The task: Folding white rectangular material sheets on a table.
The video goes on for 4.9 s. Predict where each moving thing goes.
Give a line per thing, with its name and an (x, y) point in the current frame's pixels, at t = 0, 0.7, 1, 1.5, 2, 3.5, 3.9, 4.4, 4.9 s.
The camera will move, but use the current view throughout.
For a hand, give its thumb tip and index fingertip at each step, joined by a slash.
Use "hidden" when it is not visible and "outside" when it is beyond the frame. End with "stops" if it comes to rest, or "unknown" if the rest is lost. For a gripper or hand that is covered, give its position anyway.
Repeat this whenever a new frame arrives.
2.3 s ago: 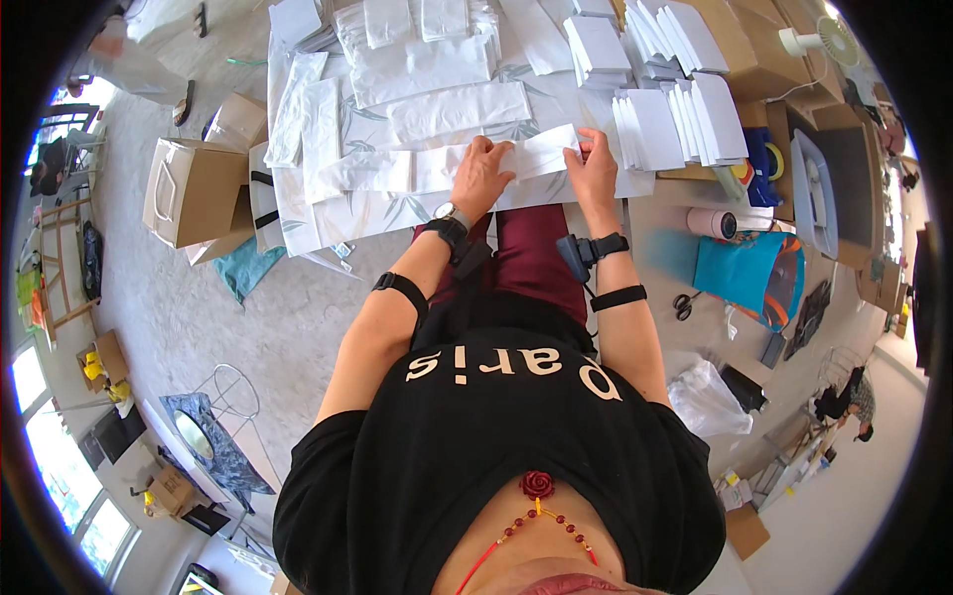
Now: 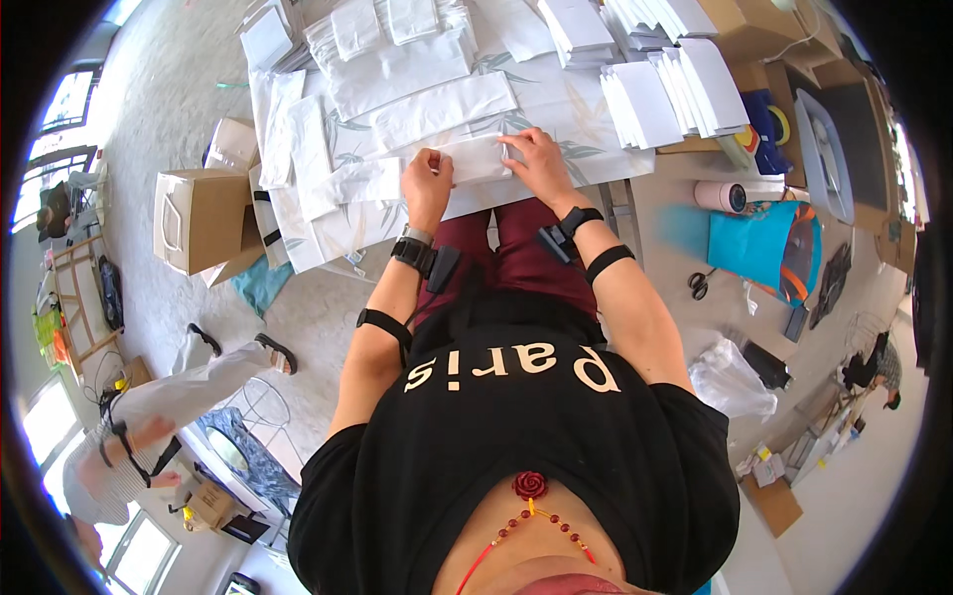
white rectangular sheet: (366, 181) (366, 181) (366, 181) (361, 182) (414, 155) (486, 157) (488, 157) (475, 160) (500, 157)
left hand: (448, 158)/(442, 163) (496, 199)/(471, 155) (367, 181)/(331, 181) (340, 183)/(330, 185) (444, 161)/(398, 137) (422, 194)/(414, 178) stops
right hand: (505, 160)/(499, 139) (509, 170)/(499, 137) (515, 169)/(503, 135) (508, 165)/(505, 128) (440, 135)/(448, 126) (575, 137)/(578, 151) (577, 141)/(581, 154) (516, 146)/(519, 134) (456, 168)/(455, 158)

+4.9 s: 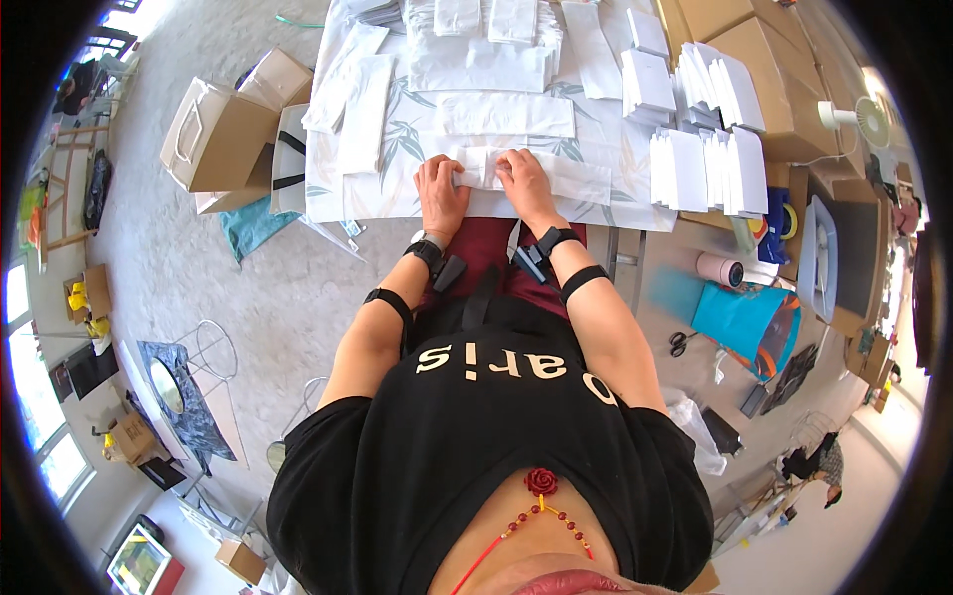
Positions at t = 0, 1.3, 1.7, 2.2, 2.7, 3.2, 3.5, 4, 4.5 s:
white rectangular sheet: (548, 176) (550, 176) (551, 175) (536, 167) (533, 172) (531, 171) (578, 181) stops
left hand: (460, 185)/(459, 169) (467, 162)/(462, 152) (477, 160)/(467, 151) (521, 169)/(510, 161) (474, 158)/(464, 138) (521, 208)/(516, 161) (518, 208)/(514, 161) (536, 131)/(539, 122) (544, 123)/(539, 121)
right hand: (499, 173)/(501, 163) (488, 182)/(489, 153) (491, 183)/(493, 152) (558, 157)/(549, 162) (542, 173)/(553, 161) (543, 174)/(555, 161) (536, 173)/(543, 162) (521, 180)/(526, 172) (523, 178)/(525, 172)

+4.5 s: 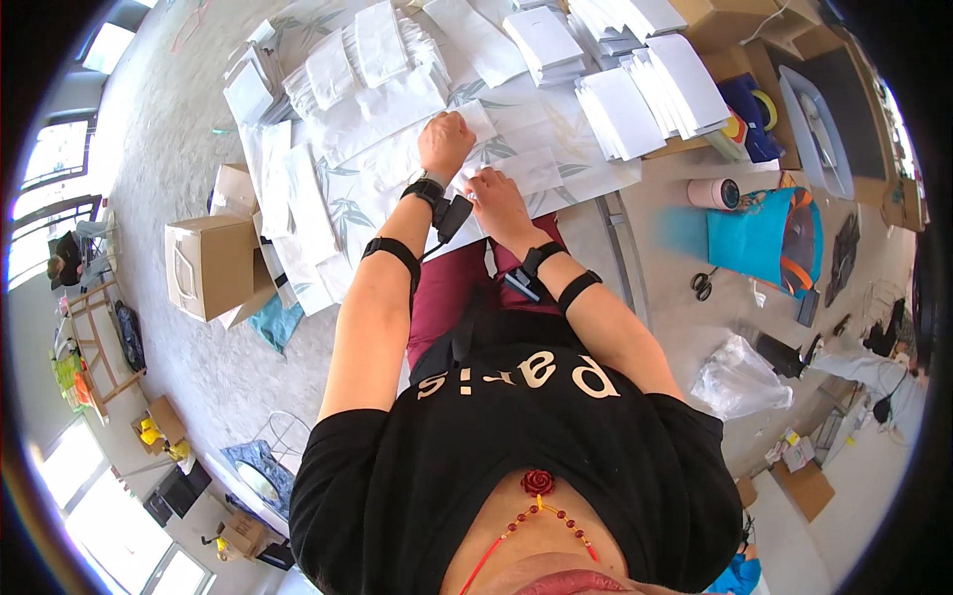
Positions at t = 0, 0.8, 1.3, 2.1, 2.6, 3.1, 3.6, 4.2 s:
white rectangular sheet: (410, 152) (406, 153) (400, 158) (355, 179) (413, 207) (415, 205) (426, 215) (395, 235)
left hand: (466, 132)/(462, 131) (465, 128)/(458, 126) (446, 128)/(444, 126) (287, 186)/(286, 178) (422, 201)/(418, 199) (430, 204)/(427, 200) (422, 202)/(418, 201) (354, 262)/(352, 262)
right hand: (468, 196)/(469, 189) (468, 197)/(467, 190) (472, 196)/(470, 188) (473, 194)/(470, 185) (453, 209)/(450, 194) (447, 211)/(449, 202) (456, 203)/(457, 199) (464, 200)/(466, 200)

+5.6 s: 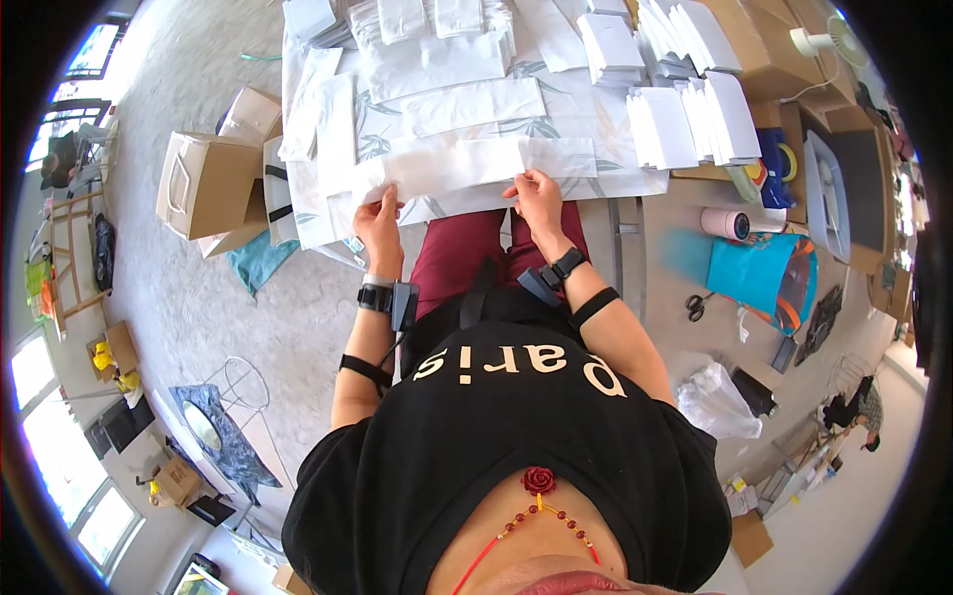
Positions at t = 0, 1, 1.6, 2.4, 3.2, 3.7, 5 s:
white rectangular sheet: (554, 158) (554, 158) (554, 158) (556, 158) (556, 158) (553, 151) (502, 157)
left hand: (393, 188)/(395, 192) (402, 179)/(399, 188) (399, 187)/(388, 190) (524, 166)/(526, 146) (528, 170)/(529, 143) (527, 171)/(528, 142) (476, 152)/(472, 160)
right hand: (516, 176)/(512, 183) (524, 177)/(519, 187) (577, 167)/(587, 164) (586, 158)/(594, 155) (586, 155)/(598, 148) (579, 145)/(590, 143) (538, 155)/(540, 146)

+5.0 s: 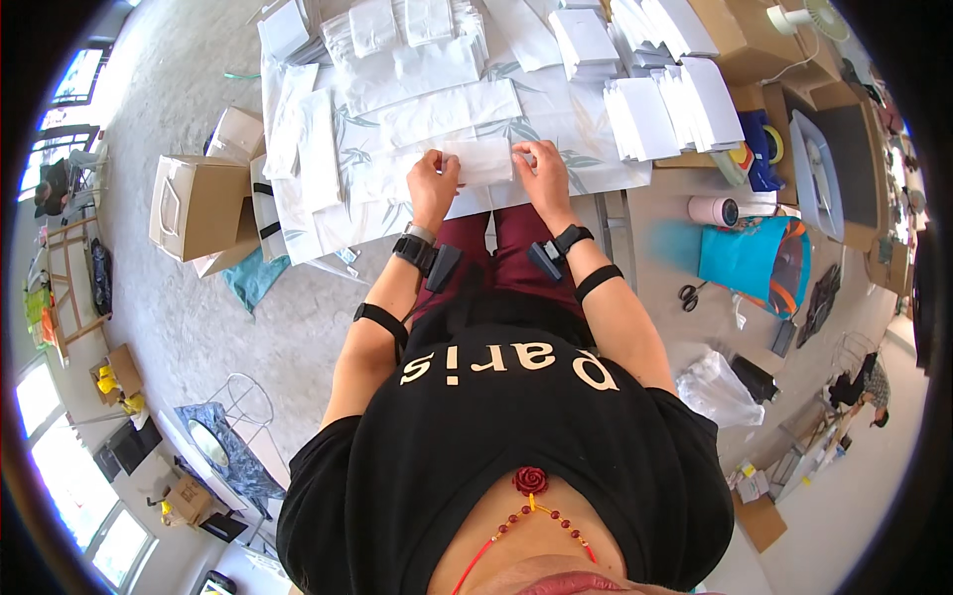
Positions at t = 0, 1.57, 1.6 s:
white rectangular sheet: (390, 177) (369, 193) (365, 196)
left hand: (454, 158)/(451, 166) (364, 186)/(355, 191) (367, 181)/(358, 185)
right hand: (517, 156)/(518, 147) (500, 171)/(505, 137) (491, 169)/(498, 135)

